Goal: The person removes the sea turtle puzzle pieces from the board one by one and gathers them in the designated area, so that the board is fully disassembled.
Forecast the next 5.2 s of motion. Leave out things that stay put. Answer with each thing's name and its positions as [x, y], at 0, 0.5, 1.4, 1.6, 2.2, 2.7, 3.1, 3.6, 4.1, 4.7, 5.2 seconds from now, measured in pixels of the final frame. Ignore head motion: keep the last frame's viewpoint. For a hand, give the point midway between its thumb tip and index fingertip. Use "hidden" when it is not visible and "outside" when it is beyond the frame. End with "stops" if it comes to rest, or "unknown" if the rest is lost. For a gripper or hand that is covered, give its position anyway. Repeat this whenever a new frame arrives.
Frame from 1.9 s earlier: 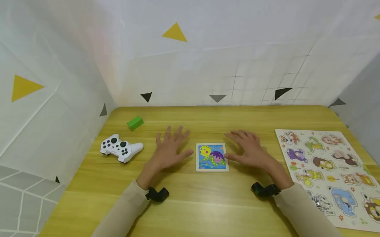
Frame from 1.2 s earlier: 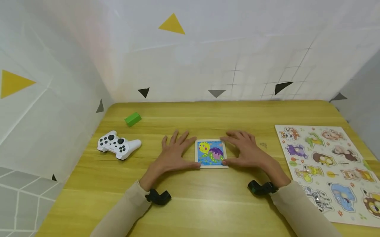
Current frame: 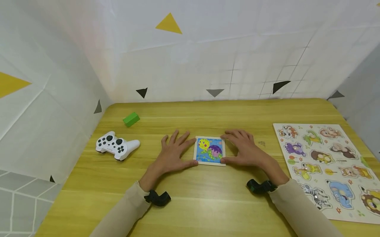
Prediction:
blue and yellow corner jigsaw piece: [201, 143] [211, 140] [211, 140] [211, 140] [210, 139] [211, 139] [211, 139] [210, 139] stops
yellow and blue turtle-face jigsaw piece: [209, 143] [217, 146] [216, 145] [216, 144] [215, 143] [216, 143] [216, 143] hidden hidden [216, 144] [216, 144]
blue and purple corner jigsaw piece: [218, 144] [225, 151] [225, 150] [225, 150] [224, 149] [224, 149] [225, 149] hidden hidden [225, 148] [224, 148]
right hand: [225, 149] [223, 150] [223, 153] [222, 150] [215, 142] [214, 142] [214, 142] [215, 141] [214, 140] [212, 137] [213, 134]

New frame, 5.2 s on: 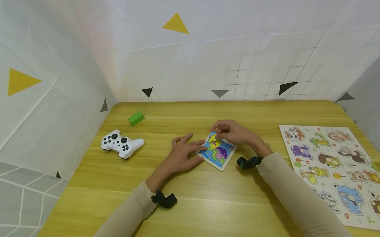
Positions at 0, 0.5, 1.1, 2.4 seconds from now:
blue and yellow corner jigsaw piece: [214, 136] [213, 130] [210, 123] [209, 116]
right hand: [217, 134] [218, 126] [215, 119] [212, 115]

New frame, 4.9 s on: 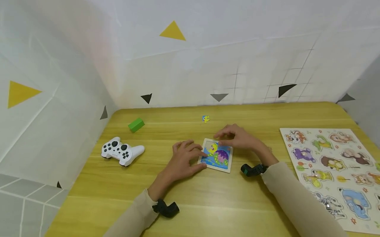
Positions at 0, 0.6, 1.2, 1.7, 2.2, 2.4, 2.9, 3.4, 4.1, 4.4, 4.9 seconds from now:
yellow and blue turtle-face jigsaw piece: [217, 147] [214, 147] [215, 147] [215, 147] [214, 148] [215, 147] [215, 146] [215, 145] [214, 138] [217, 130] [218, 121]
right hand: [221, 141] [218, 146] [217, 146] [217, 146] [217, 146] [216, 148] [216, 146] [218, 145] [219, 139] [222, 129] [224, 120]

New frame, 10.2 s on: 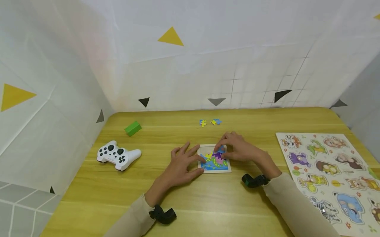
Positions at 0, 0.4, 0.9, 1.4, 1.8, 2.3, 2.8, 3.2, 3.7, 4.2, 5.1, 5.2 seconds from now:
blue and purple corner jigsaw piece: [221, 150] [220, 149] [221, 149] [222, 149] [223, 147] [228, 140] [230, 133] [231, 129] [232, 126] [231, 123] stops
right hand: [222, 155] [222, 150] [223, 151] [224, 150] [226, 146] [231, 140] [233, 133] [234, 129] [234, 125] [233, 122] stops

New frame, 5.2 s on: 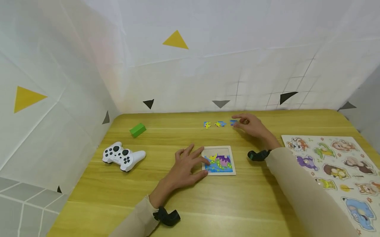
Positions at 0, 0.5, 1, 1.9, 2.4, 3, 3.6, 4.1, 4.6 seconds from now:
blue and yellow edge jigsaw piece: [211, 159] [211, 159] [211, 160] [210, 160] [209, 161] [210, 161] [210, 160] [211, 157] [212, 148]
left hand: [212, 169] [212, 169] [212, 167] [210, 160] stops
right hand: [237, 121] [233, 132] [225, 150] [217, 160] [216, 160] [216, 161] [215, 161] [216, 157] [218, 146]

